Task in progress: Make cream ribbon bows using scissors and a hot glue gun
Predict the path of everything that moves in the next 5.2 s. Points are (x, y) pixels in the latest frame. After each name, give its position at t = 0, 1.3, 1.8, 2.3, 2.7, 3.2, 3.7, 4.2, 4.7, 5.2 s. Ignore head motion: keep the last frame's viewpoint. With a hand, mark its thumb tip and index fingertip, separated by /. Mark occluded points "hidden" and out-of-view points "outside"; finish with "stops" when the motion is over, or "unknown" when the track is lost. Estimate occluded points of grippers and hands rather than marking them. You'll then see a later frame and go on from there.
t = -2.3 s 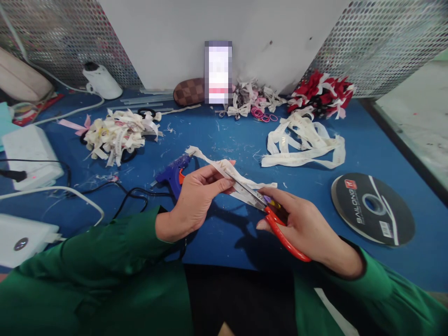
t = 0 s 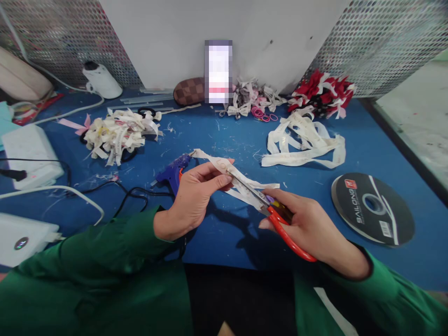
cream printed ribbon: (224, 167) (226, 170) (225, 169) (222, 163) (224, 166) (224, 166) (224, 168) (224, 168) (219, 159) (219, 162)
left hand: (235, 176)/(232, 161) (240, 183)/(240, 167) (224, 163)/(237, 166) (231, 168)/(230, 160) (236, 175)/(235, 163) (236, 176)/(235, 161) (239, 180)/(237, 165) (225, 161)/(235, 164) (231, 165)/(230, 157) (233, 170)/(231, 161)

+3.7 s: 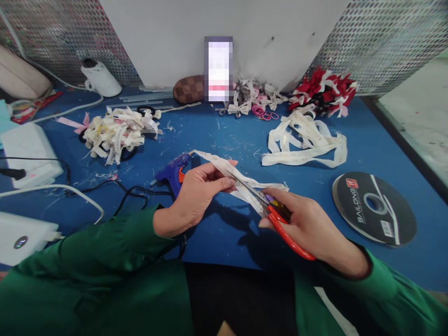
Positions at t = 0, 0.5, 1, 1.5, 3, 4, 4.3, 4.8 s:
cream printed ribbon: (224, 167) (225, 167) (219, 158) (219, 161) (221, 166) stops
left hand: (240, 179)/(238, 164) (225, 160)/(235, 163) (232, 164)/(230, 156) (234, 169)/(231, 160) (241, 183)/(237, 167) (237, 178)/(237, 164) (238, 178)/(237, 163) (241, 183)/(243, 166)
right hand: (259, 217)/(259, 198) (260, 219)/(260, 196) (263, 220)/(264, 190) (262, 218)/(264, 190) (260, 220)/(261, 197) stops

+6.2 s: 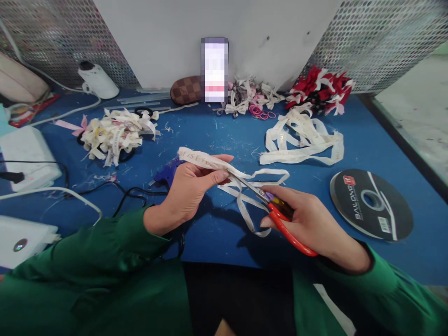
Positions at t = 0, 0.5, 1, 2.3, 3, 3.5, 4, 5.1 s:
cream printed ribbon: (214, 162) (216, 167) (216, 168) (212, 162) (214, 164) (213, 163) (215, 165) (220, 172)
narrow cream ribbon strip: (270, 172) (260, 167) stops
left hand: (232, 172)/(232, 159) (234, 178)/(235, 162) (235, 180)/(236, 161) (230, 170)/(230, 162) (234, 176)/(232, 159) (232, 174)/(231, 157) (234, 178)/(232, 159) (238, 188)/(239, 167)

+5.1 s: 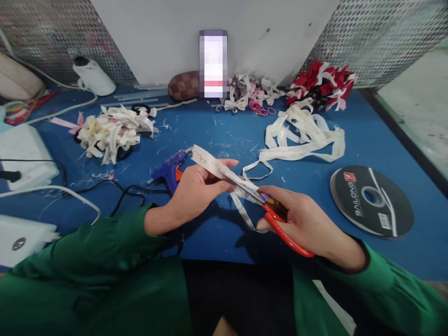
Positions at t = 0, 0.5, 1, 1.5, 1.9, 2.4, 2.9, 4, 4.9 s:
cream printed ribbon: (218, 169) (220, 165) (218, 161) (224, 170) (225, 172) (227, 174) (231, 182) (229, 179) (236, 189)
left hand: (237, 185)/(238, 165) (238, 181)/(238, 165) (229, 169)/(229, 161) (235, 177)/(235, 162) (234, 177)/(235, 160) (234, 178)/(235, 160) (236, 182)/(238, 163) (229, 170)/(230, 163) (233, 178)/(236, 165)

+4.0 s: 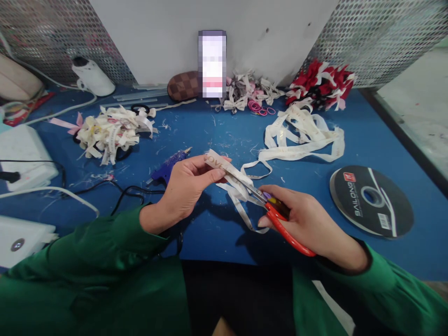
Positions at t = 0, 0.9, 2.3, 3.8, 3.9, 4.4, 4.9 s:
cream printed ribbon: (228, 179) (235, 189) (235, 189) (238, 195) stops
narrow cream ribbon strip: (255, 163) (255, 164) (254, 164) (252, 165) (252, 165) (250, 168) (247, 173)
left hand: (228, 170)/(229, 163) (232, 178)/(235, 166) (230, 174)/(231, 157) (235, 184)/(236, 164) (235, 183)/(236, 163) (231, 175)/(233, 161) (232, 181)/(235, 162)
right hand: (256, 217)/(256, 193) (254, 221)/(254, 196) (257, 218)/(256, 196) (255, 221)/(256, 203) (256, 220)/(257, 204) (256, 217)/(256, 198) (255, 221)/(258, 206)

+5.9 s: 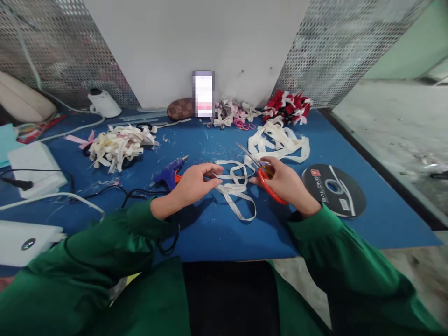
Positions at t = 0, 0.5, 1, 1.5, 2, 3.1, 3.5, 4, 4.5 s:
red-handled scissors: (260, 171) (271, 189) (255, 163) (260, 187) stops
cream printed ribbon: (233, 193) (237, 204) (231, 201) (233, 202) (232, 200) (221, 209) (206, 211) (203, 207) (210, 199)
narrow cream ribbon strip: (237, 167) (237, 167) (237, 167) (236, 168) (248, 158) (255, 158) (261, 158) (244, 189) hidden
left hand: (223, 181)/(225, 172) (227, 204)/(230, 197) (213, 183)/(216, 187) (215, 182)/(218, 184) (214, 178)/(218, 175) (227, 183)/(227, 184) (227, 194)/(230, 191) (220, 176)/(222, 175) (226, 187)/(230, 184)
right hand: (253, 179)/(260, 161) (260, 171)/(271, 152) (260, 149)/(262, 141) (241, 171)/(248, 174) (249, 161)/(251, 162) (291, 121)/(296, 124) (296, 121)/(298, 124) (243, 163)/(236, 148) (232, 165)/(223, 164)

